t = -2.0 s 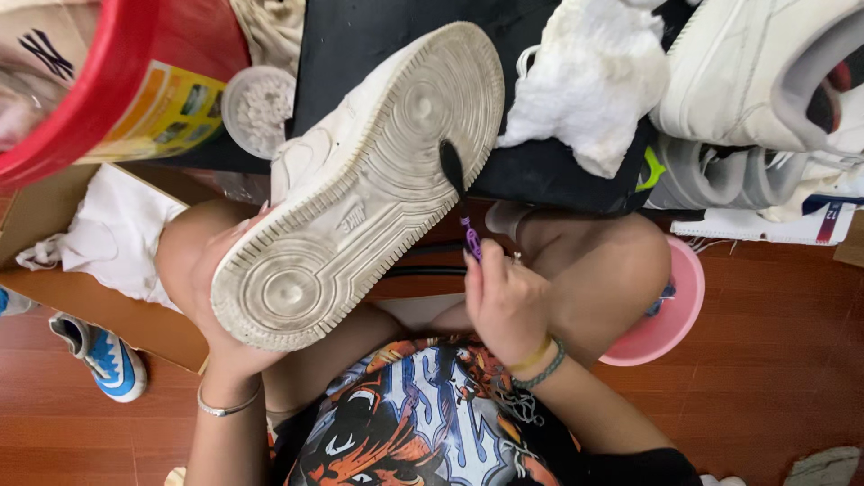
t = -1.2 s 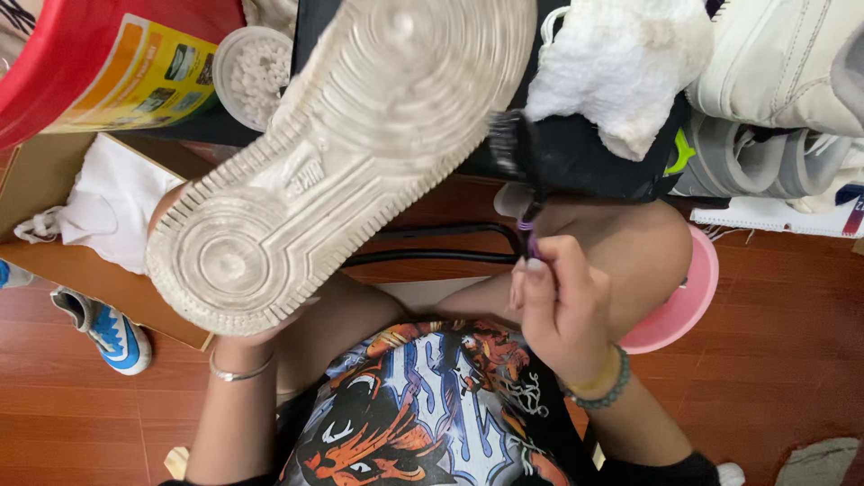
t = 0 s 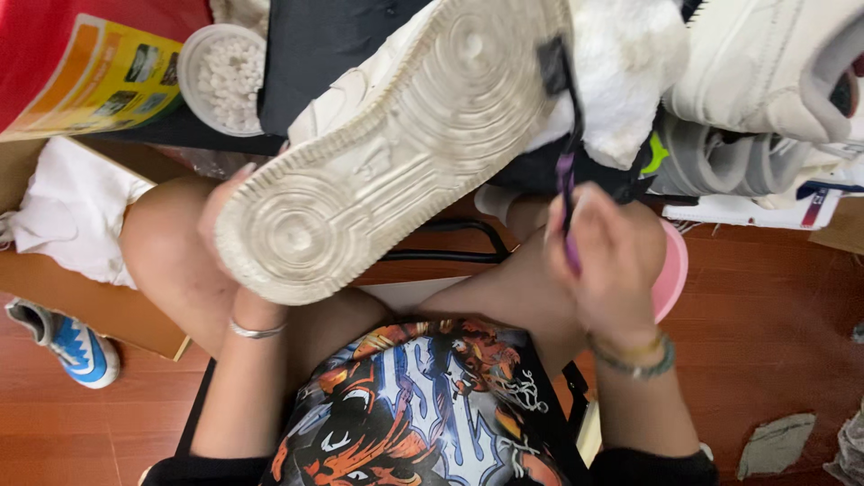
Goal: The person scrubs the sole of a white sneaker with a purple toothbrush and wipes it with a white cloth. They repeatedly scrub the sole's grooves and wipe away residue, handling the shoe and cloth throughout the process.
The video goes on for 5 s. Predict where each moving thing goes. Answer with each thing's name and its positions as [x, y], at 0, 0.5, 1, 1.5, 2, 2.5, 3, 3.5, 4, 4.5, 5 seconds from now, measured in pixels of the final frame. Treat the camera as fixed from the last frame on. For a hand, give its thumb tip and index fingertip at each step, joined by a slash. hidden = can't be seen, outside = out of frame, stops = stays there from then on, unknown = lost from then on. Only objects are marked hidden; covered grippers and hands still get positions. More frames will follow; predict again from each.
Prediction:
purple and black toothbrush: [567, 169] [558, 133] [573, 130] [628, 120] [536, 89] [536, 89] hidden hidden hidden hidden hidden
frayed white cloth: [624, 74] [624, 74] [624, 74] [624, 74] [624, 74] [560, 126] stops
right hand: [570, 211]/[546, 232] [583, 158]/[571, 201] [588, 159]/[595, 186] [634, 153]/[627, 173] outside outside outside outside outside [382, 233]/[385, 231] [374, 188]/[381, 190]

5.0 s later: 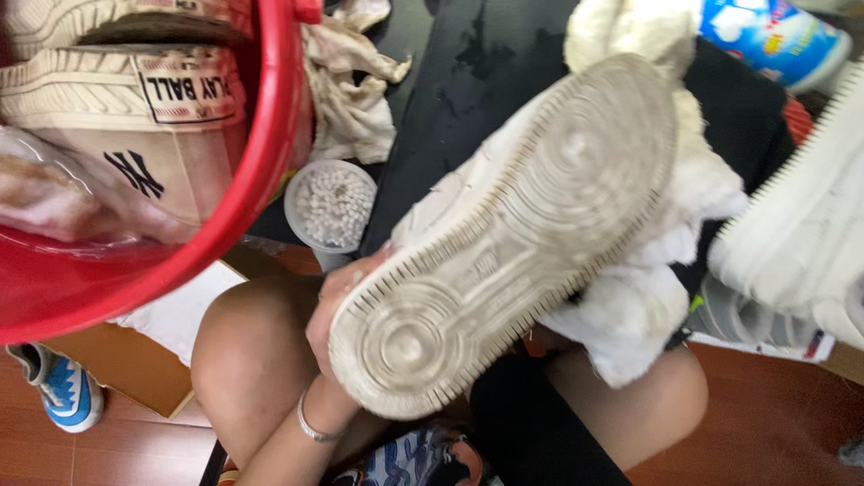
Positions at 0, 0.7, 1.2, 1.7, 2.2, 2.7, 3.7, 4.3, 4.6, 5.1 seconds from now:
white sneaker with dirty sole: [506, 243] [461, 214] [482, 207] [496, 230] [519, 257] [518, 259] [514, 266] [467, 274] [468, 279] [469, 264]
purple and black toothbrush: hidden hidden [455, 337] [591, 455] [701, 358] [607, 321] [566, 315] [537, 337] [524, 343] [596, 277]
left hand: [408, 312]/[375, 270] [416, 310]/[341, 269] [442, 326]/[337, 274] [448, 338]/[347, 287] [456, 352]/[371, 305] [451, 348]/[380, 281] [447, 349]/[376, 281] [398, 381]/[323, 300] [409, 382]/[325, 301] [420, 365]/[333, 290]
right hand: [404, 269]/[409, 270] [399, 261]/[400, 264] [468, 359]/[462, 349] outside/[608, 474] [690, 377]/[704, 345] [631, 404]/[610, 385] [588, 389]/[580, 362] [589, 400]/[581, 372] [576, 405]/[568, 378] [615, 314]/[622, 300]

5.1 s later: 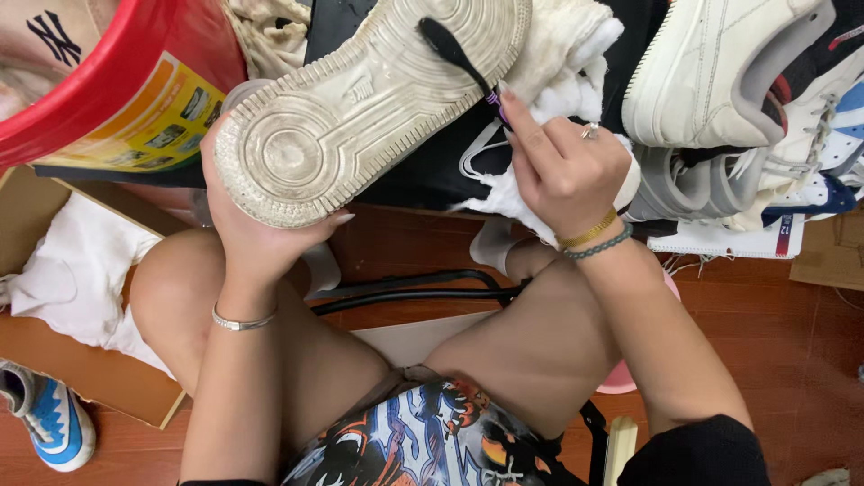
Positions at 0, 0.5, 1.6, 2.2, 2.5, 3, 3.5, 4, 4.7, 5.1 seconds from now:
white sneaker with dirty sole: [371, 92] [378, 85] [369, 82] [373, 80] [367, 79] [384, 81] [390, 92] [391, 97] [391, 88] [393, 88]
purple and black toothbrush: [493, 99] [507, 76] [462, 160] [500, 129] [501, 123] [480, 141] [442, 188] [438, 161] [415, 149] [401, 174]
left hand: [351, 213]/[247, 118] [353, 209]/[249, 117] [343, 199]/[248, 113] [343, 197]/[241, 115] [345, 201]/[242, 113] [367, 200]/[261, 119] [381, 194]/[275, 105] [379, 191]/[284, 112] stops
right hand: [519, 133]/[506, 91] [551, 82]/[518, 55] [481, 217]/[477, 166] [498, 191]/[497, 144] [495, 192]/[491, 144] [485, 214]/[471, 164] [461, 233]/[442, 196] [455, 220]/[432, 175] [437, 215]/[410, 170] [434, 241]/[402, 195]

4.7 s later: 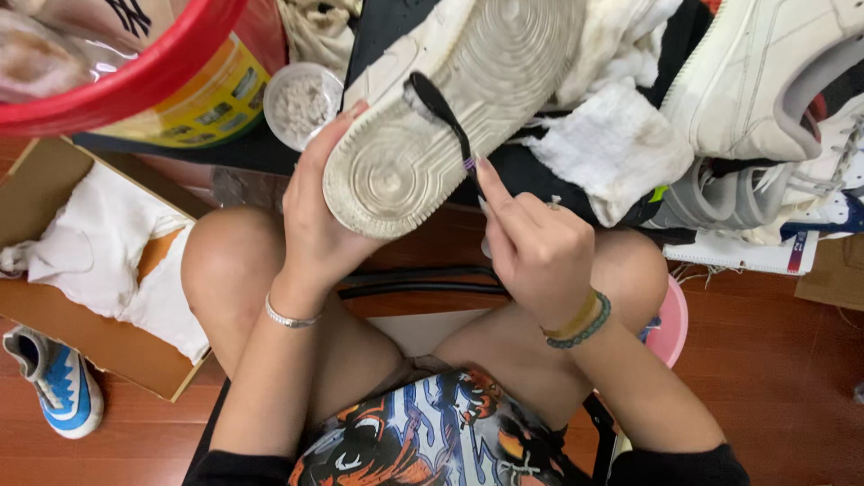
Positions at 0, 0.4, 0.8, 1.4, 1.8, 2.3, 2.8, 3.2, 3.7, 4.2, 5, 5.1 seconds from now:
white sneaker with dirty sole: [452, 97] [454, 98] [450, 101] [447, 115] [431, 134] [423, 130] [421, 132] [427, 127] [429, 122] [417, 114] [419, 128] [424, 128]
purple and black toothbrush: [468, 159] [452, 182] [443, 226] [545, 115] [536, 129] [573, 79] [488, 160] [512, 133] [453, 178] [497, 132] [512, 116] [473, 166]
left hand: [422, 200]/[349, 119] [423, 200]/[346, 116] [421, 202]/[343, 118] [415, 203]/[340, 124] [388, 227]/[320, 133] [388, 224]/[315, 131] [388, 221]/[311, 131] [390, 221]/[315, 134] [390, 220]/[315, 133] [378, 220]/[306, 134] [387, 217]/[311, 135] [387, 213]/[312, 133]
right hand: [483, 225]/[463, 180] [478, 250]/[454, 204] [484, 260]/[465, 220] [546, 189]/[534, 142] [552, 188]/[534, 148] [566, 144]/[549, 108] [529, 186]/[506, 148] [512, 199]/[495, 160] [511, 206]/[496, 167] [505, 199]/[485, 153] [532, 178]/[509, 133] [523, 191]/[498, 153]

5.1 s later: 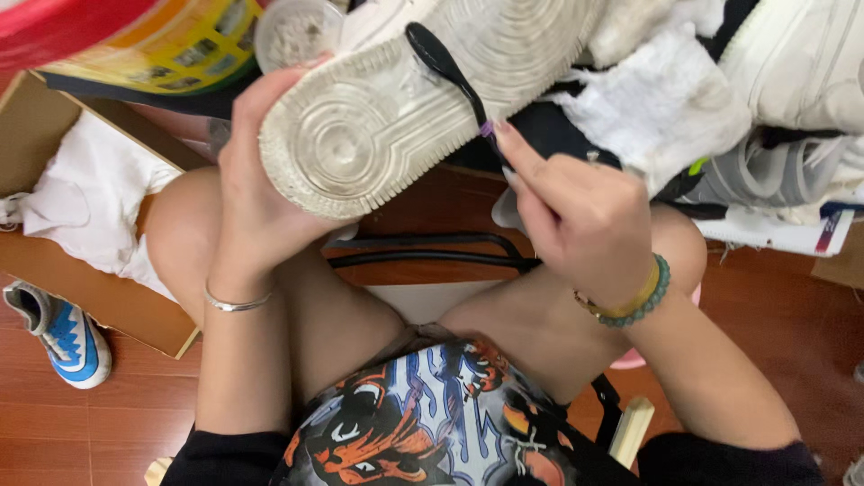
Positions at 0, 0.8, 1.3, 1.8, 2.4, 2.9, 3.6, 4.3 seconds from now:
white sneaker with dirty sole: [429, 78] [441, 99] [443, 99] [435, 86] [411, 79] [413, 73] [409, 81] [417, 73]
purple and black toothbrush: [486, 127] [568, 95] [462, 190] [447, 205] [487, 184] [474, 176] [454, 165] [486, 126]
left hand: [385, 179]/[294, 78] [392, 183]/[319, 97] [388, 187]/[318, 102] [393, 174]/[303, 90] [404, 165]/[289, 82] [406, 163]/[295, 79] [404, 161]/[293, 77] [414, 157]/[306, 75]
right hand: [543, 158]/[517, 112] [573, 151]/[571, 107] [495, 216]/[485, 180] [501, 222]/[484, 178] [509, 227]/[500, 204] [498, 229]/[482, 182] [472, 237]/[448, 194] [492, 212]/[465, 170]

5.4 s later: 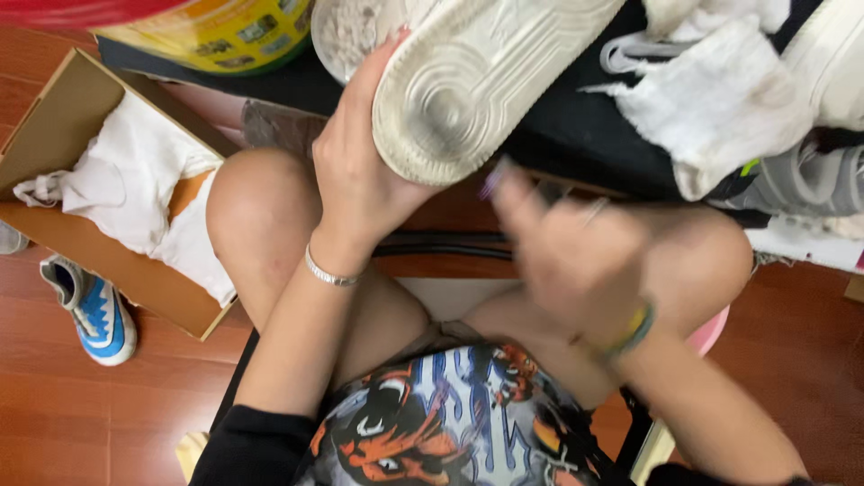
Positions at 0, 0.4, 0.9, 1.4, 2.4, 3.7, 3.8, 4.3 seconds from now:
white sneaker with dirty sole: [489, 54] [483, 52] [493, 44] [482, 59] [486, 54] [494, 31] [489, 22] [492, 35]
purple and black toothbrush: [489, 182] [487, 158] [498, 194] [520, 157] [518, 124] [490, 145] [543, 69] [471, 164]
right hand: [542, 197]/[521, 154] [515, 207]/[497, 162] [535, 224]/[520, 179] [532, 221]/[517, 173] [535, 192]/[514, 143] [553, 162]/[531, 105] [551, 164]/[523, 110] [545, 176]/[517, 126]

